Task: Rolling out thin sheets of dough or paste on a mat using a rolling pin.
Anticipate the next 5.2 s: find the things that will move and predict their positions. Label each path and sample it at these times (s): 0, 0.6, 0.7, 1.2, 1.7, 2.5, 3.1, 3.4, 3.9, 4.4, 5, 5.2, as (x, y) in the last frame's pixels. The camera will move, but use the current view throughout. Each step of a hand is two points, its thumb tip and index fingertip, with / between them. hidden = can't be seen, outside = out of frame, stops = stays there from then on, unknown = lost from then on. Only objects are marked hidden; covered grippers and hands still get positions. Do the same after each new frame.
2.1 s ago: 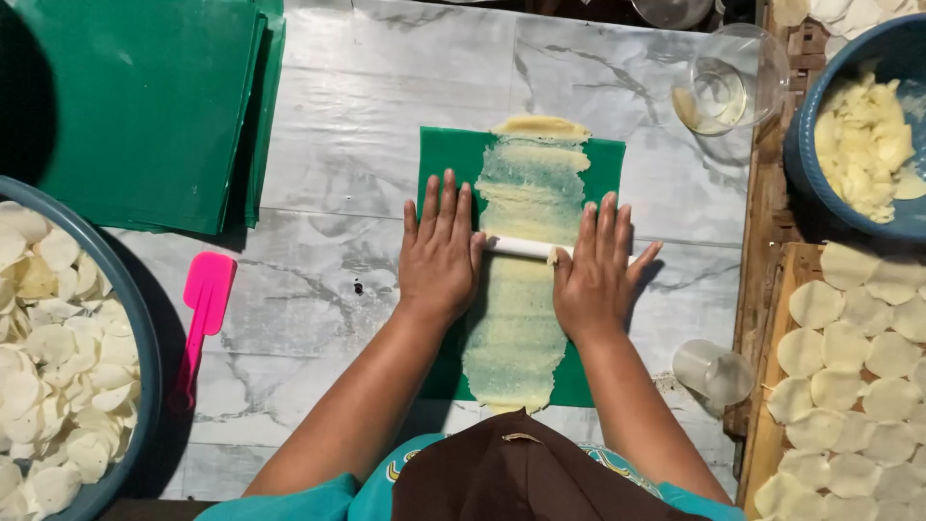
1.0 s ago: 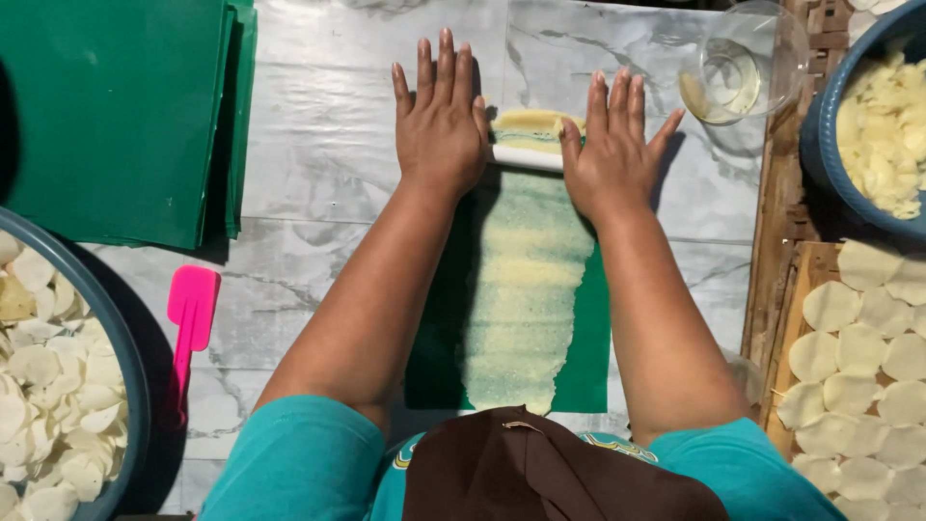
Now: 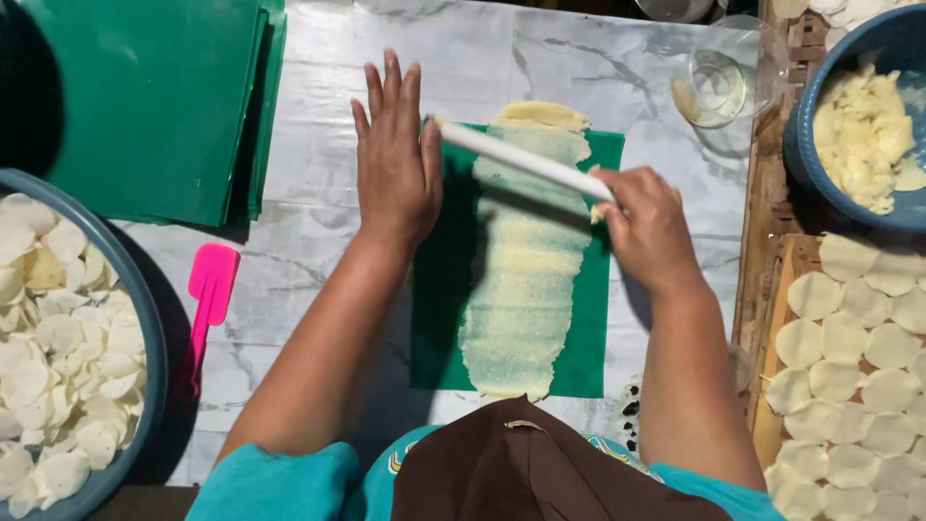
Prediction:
white rolling pin: (524, 161) (518, 259) (520, 246) (527, 220) (517, 175) (525, 259) (513, 312) (520, 310) (512, 384) (505, 410) (401, 257) (400, 261)
left hand: (430, 122)/(414, 67) (475, 221)/(458, 178) (472, 195)/(455, 149) (476, 188)/(456, 138) (467, 75)/(442, 27) (457, 207)/(433, 162) (463, 300)/(448, 253) (479, 242)/(461, 190) (465, 378)/(452, 332) (437, 402)/(451, 386) (371, 343)/(360, 325) (369, 347)/(359, 324)
right hand: (609, 207)/(595, 172) (557, 249)/(587, 206) (559, 223)/(587, 181) (553, 219)/(588, 173) (553, 108)/(596, 55) (599, 223)/(599, 190) (552, 315)/(573, 273) (569, 255)/(597, 216) (551, 395)/(568, 356) (560, 437)/(557, 412) outside (899, 119)/(923, 91)

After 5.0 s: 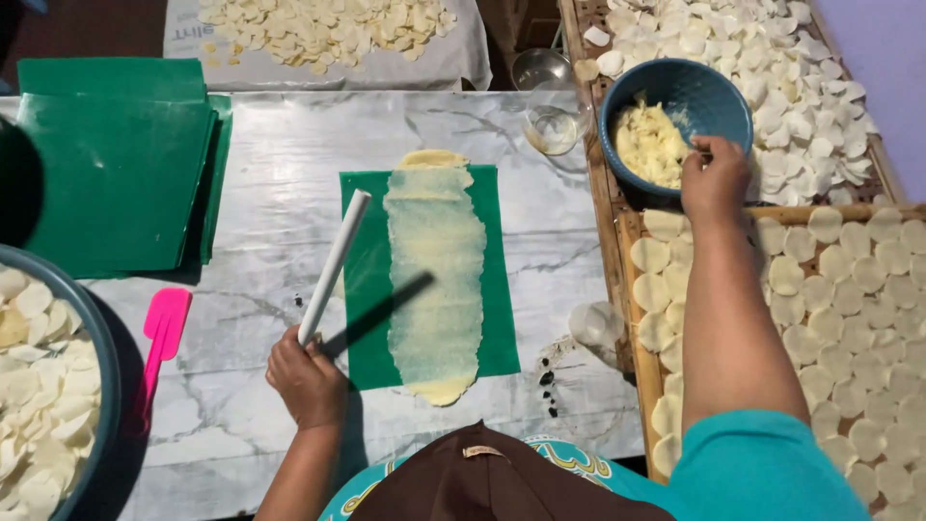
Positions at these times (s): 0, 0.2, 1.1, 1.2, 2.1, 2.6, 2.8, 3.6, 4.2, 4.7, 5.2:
white rolling pin: (333, 271) (333, 275) (334, 283) (333, 282) (320, 271) (316, 271) (322, 270) (390, 265) (388, 247) (390, 246) (385, 261)
long lump of yellow dough: hidden hidden (676, 130) (682, 126) (618, 142) (393, 248) (392, 250) (374, 254) stops
left hand: (313, 347)/(301, 331) (311, 350)/(301, 331) (311, 353)/(301, 334) (311, 352)/(301, 333) (307, 347)/(297, 331) (302, 352)/(295, 337) (304, 351)/(297, 336) (336, 274)/(344, 261) (341, 259)/(333, 225) (348, 239)/(335, 208) (340, 239)/(326, 211)
right hand: (696, 154)/(696, 140) (678, 133)/(688, 114) (681, 132)/(676, 120) (688, 131)/(684, 105) (634, 147)/(610, 96) (393, 275)/(401, 231) (389, 289)/(401, 252) (439, 274)/(420, 255) (419, 266)/(419, 228) (411, 253)/(413, 216) (410, 252)/(421, 215)

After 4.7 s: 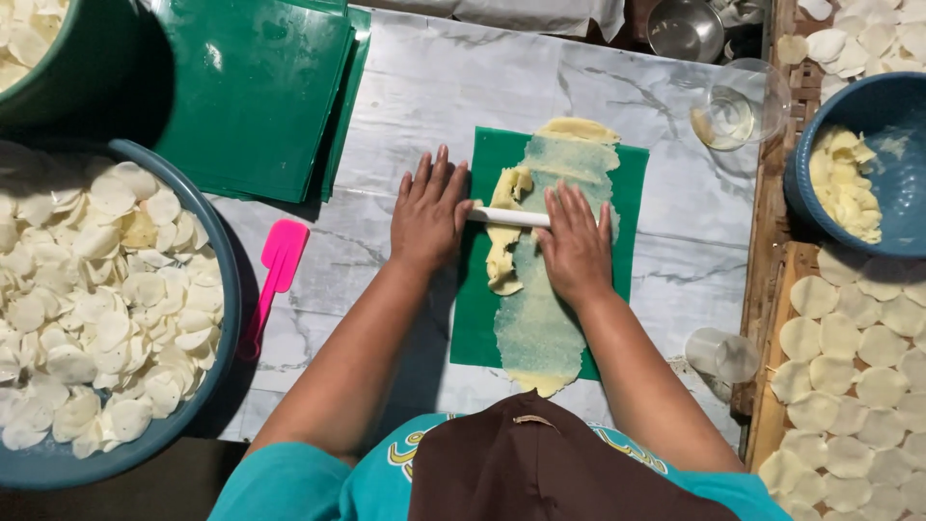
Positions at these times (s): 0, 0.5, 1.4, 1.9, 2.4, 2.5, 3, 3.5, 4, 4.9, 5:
white rolling pin: (515, 219) (505, 233) (513, 239) (523, 224) (533, 236) (532, 236) (518, 247) (507, 246) (505, 276) (514, 267) (515, 263)
left hand: (473, 203)/(464, 163) (463, 200)/(450, 164) (475, 194)/(465, 156) (476, 207)/(466, 167) (465, 244)/(470, 225) (464, 245)/(470, 224) (450, 246)/(462, 231) (476, 213)/(465, 171) (464, 260)/(459, 223) (467, 258)/(458, 215) (468, 251)/(458, 210)
right hand: (535, 230)/(547, 190) (534, 228)/(556, 191) (544, 251)/(537, 231) (538, 247)/(558, 201) (484, 298)/(508, 279) (486, 294)/(506, 295) (547, 282)/(542, 234) (531, 220)/(559, 186) (545, 300)/(534, 270) (539, 287)/(560, 246) (535, 278)/(559, 237)

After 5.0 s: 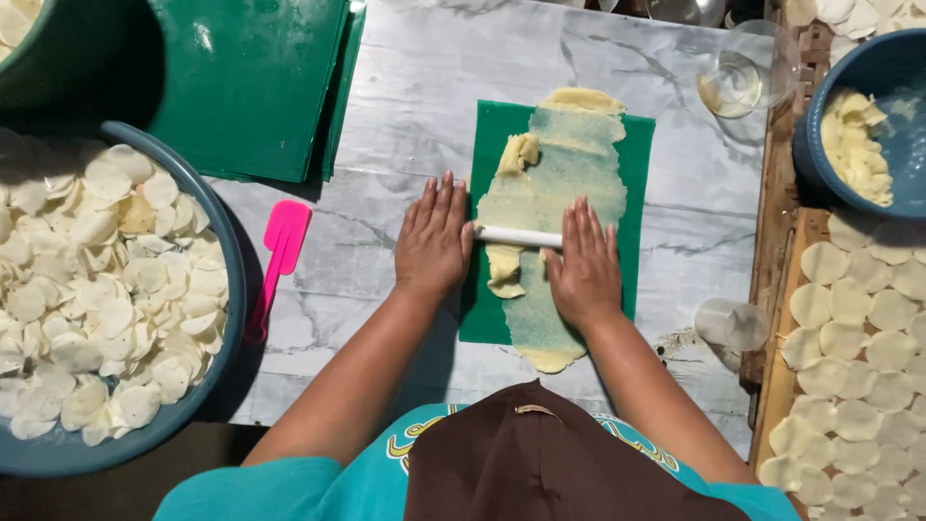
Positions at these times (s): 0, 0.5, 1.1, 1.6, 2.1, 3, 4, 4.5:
white rolling pin: (521, 237) (520, 255) (517, 245) (506, 238) (518, 263) (506, 304) (518, 269) (517, 275)
left hand: (472, 226)/(461, 185) (470, 265)/(463, 223) (464, 242)/(469, 227) (473, 215)/(455, 178) (464, 259)/(477, 245) (467, 303)/(459, 262) (471, 253)/(458, 213) (465, 273)/(453, 232)
right hand: (541, 252)/(565, 209) (543, 284)/(560, 244) (554, 258)/(549, 237) (532, 222)/(554, 184) (559, 277)/(548, 252) (536, 326)/(542, 287) (531, 286)/(558, 243) (529, 310)/(551, 265)

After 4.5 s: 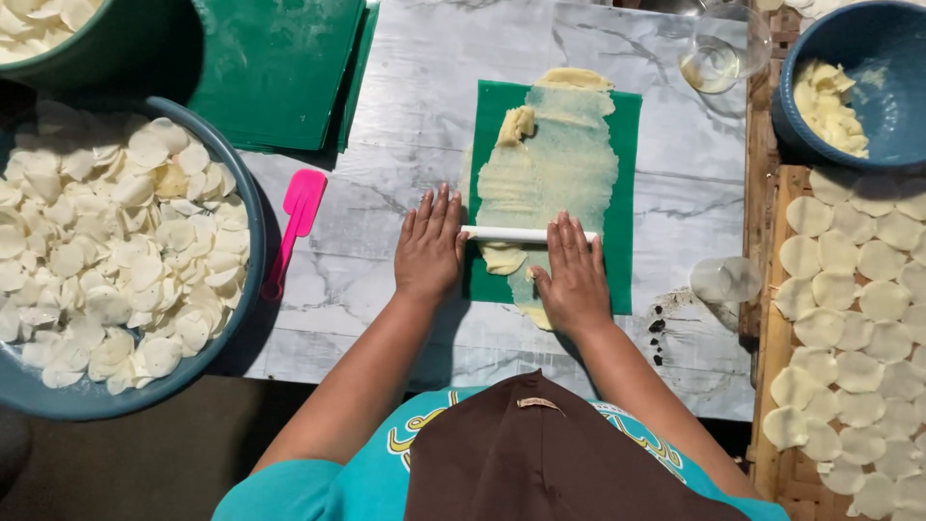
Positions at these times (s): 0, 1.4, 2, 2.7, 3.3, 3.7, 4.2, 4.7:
white rolling pin: (517, 234) (503, 243) (496, 282) (503, 304) (504, 269) (513, 227) (507, 189) (503, 179)
left hand: (468, 234)/(456, 196) (465, 233)/(459, 200) (458, 274)/(450, 235) (445, 315)/(450, 284) (471, 254)/(458, 222) (471, 164)/(457, 124) (477, 153)/(457, 122) (472, 136)/(456, 98)
right hand: (529, 268)/(548, 224) (539, 237)/(553, 210) (523, 287)/(545, 251) (529, 330)/(541, 293) (534, 258)/(550, 222) (564, 171)/(576, 142) (534, 169)/(560, 133) (530, 165)/(551, 125)

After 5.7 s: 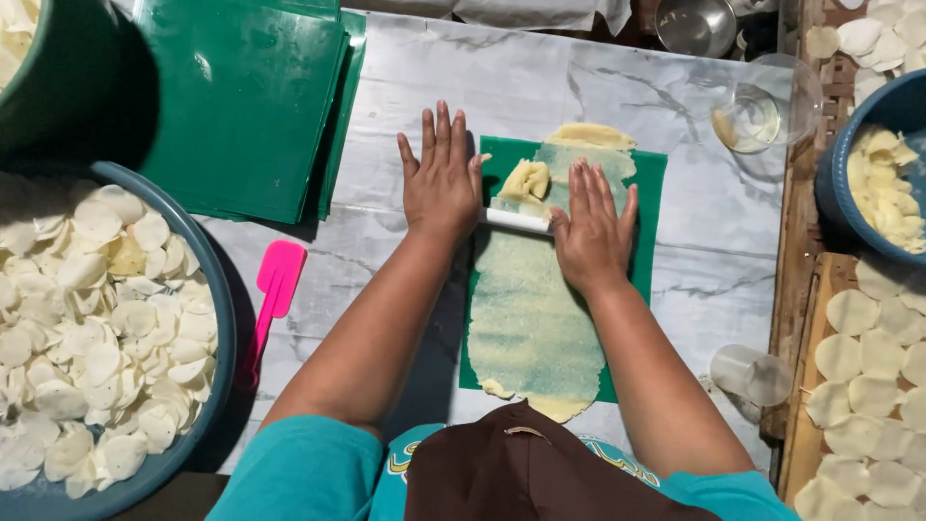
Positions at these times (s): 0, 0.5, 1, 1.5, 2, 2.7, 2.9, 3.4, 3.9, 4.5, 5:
white rolling pin: (518, 221) (524, 225) (523, 198) (520, 227) (516, 180) (521, 188) (524, 199) (513, 173) (530, 142) (527, 154) (525, 143)
left hand: (481, 155)/(460, 114) (481, 169)/(459, 128) (481, 162)/(466, 117) (474, 217)/(461, 172) (476, 131)/(458, 87) (476, 151)/(457, 114) (476, 176)/(464, 137) (476, 121)/(460, 83) (480, 103)/(467, 66) (475, 120)/(463, 76) (473, 104)/(459, 63)
right hand: (551, 209)/(571, 168) (564, 249)/(556, 221) (550, 225)/(565, 181) (543, 270)/(562, 226) (549, 167)/(578, 123) (539, 198)/(574, 151) (538, 227)/(574, 178) (543, 162)/(576, 115) (580, 160)/(567, 121) (538, 175)/(574, 125) (539, 150)/(574, 103)

